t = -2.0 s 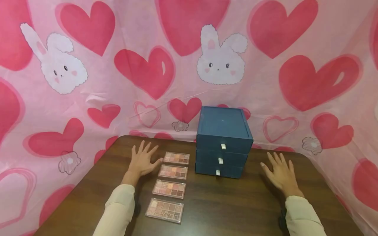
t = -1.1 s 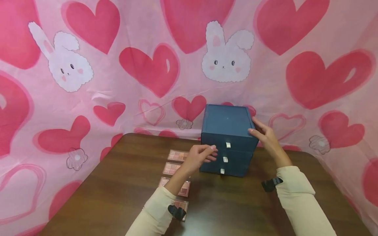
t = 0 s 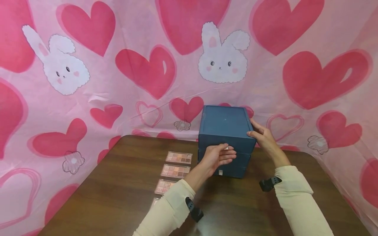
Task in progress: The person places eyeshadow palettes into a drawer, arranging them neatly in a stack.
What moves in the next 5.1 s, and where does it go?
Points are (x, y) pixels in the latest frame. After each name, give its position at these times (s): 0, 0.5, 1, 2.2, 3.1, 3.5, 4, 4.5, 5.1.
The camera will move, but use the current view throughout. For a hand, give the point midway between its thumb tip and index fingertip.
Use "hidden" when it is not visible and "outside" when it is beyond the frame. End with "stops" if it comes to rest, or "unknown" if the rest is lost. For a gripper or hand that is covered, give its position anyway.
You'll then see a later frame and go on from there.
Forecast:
blue plastic drawer with white pull tab: (226, 144) (226, 145) (227, 148) (228, 162) (229, 169) stops
left hand: (232, 148) (231, 150) (232, 157) (235, 185) (237, 200) (244, 229) (230, 215) (193, 160) (169, 143)

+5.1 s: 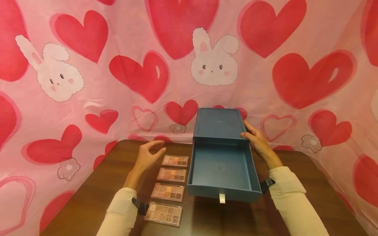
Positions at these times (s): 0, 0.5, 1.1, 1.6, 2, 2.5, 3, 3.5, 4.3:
peach eyeshadow palette in clear case: (175, 161) (175, 161) (175, 161) (176, 160) (175, 160) (177, 158) (176, 155) (176, 149) (173, 140)
left hand: (164, 146) (163, 152) (167, 161) (168, 161) (168, 162) (169, 162) (169, 158) (167, 153) (163, 145)

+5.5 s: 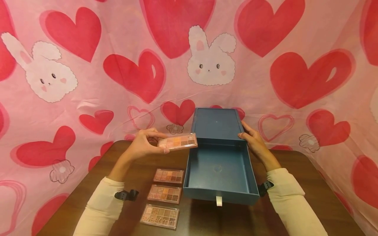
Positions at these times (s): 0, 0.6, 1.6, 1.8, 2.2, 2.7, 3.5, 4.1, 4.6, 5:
peach eyeshadow palette in clear case: (178, 142) (190, 148) (219, 159) (224, 162) (226, 167) (228, 171) (226, 174) stops
left hand: (167, 145) (178, 150) (209, 161) (214, 163) (219, 169) (220, 173) (216, 167) (197, 161) (170, 158) (163, 161)

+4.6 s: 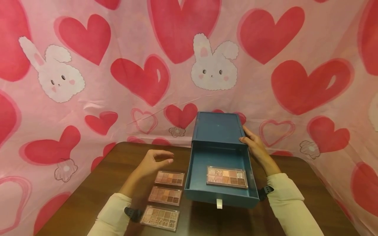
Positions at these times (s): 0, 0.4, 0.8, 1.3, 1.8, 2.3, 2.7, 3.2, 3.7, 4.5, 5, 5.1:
orange and brown eyeshadow palette in clear case: (169, 178) (169, 178) (169, 178) (169, 178) (171, 179) (170, 177) (171, 175) (170, 168) (168, 161) (169, 157) (177, 155) (179, 155)
left hand: (173, 160) (165, 163) (163, 170) (163, 177) (163, 180) (162, 181) (162, 179) (160, 171) (158, 165) (158, 159) (165, 158) (168, 158)

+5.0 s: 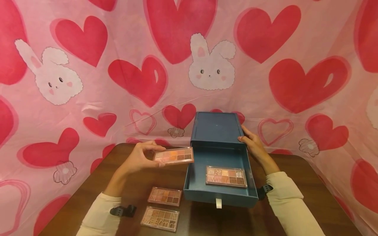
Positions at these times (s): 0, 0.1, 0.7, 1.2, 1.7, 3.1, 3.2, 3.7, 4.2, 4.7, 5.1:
orange and brown eyeshadow palette in clear case: (174, 156) (177, 156) (199, 160) (218, 165) (227, 173) stops
left hand: (164, 159) (166, 159) (189, 161) (209, 167) (219, 172) (209, 167) (205, 165) (179, 170) (163, 184) (158, 190) (159, 196)

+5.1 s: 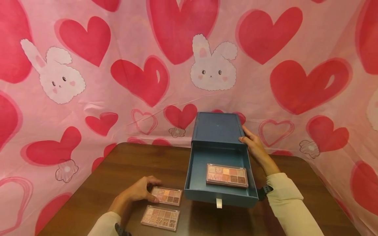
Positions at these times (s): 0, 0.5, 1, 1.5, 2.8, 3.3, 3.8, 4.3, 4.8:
pink eyeshadow palette in clear case: (166, 196) (166, 196) (165, 194) (165, 191) (161, 171) (163, 166) (176, 163) (196, 164) (210, 165)
left hand: (160, 195) (160, 199) (159, 198) (158, 195) (151, 176) (154, 170) (168, 166) (188, 167) (204, 167)

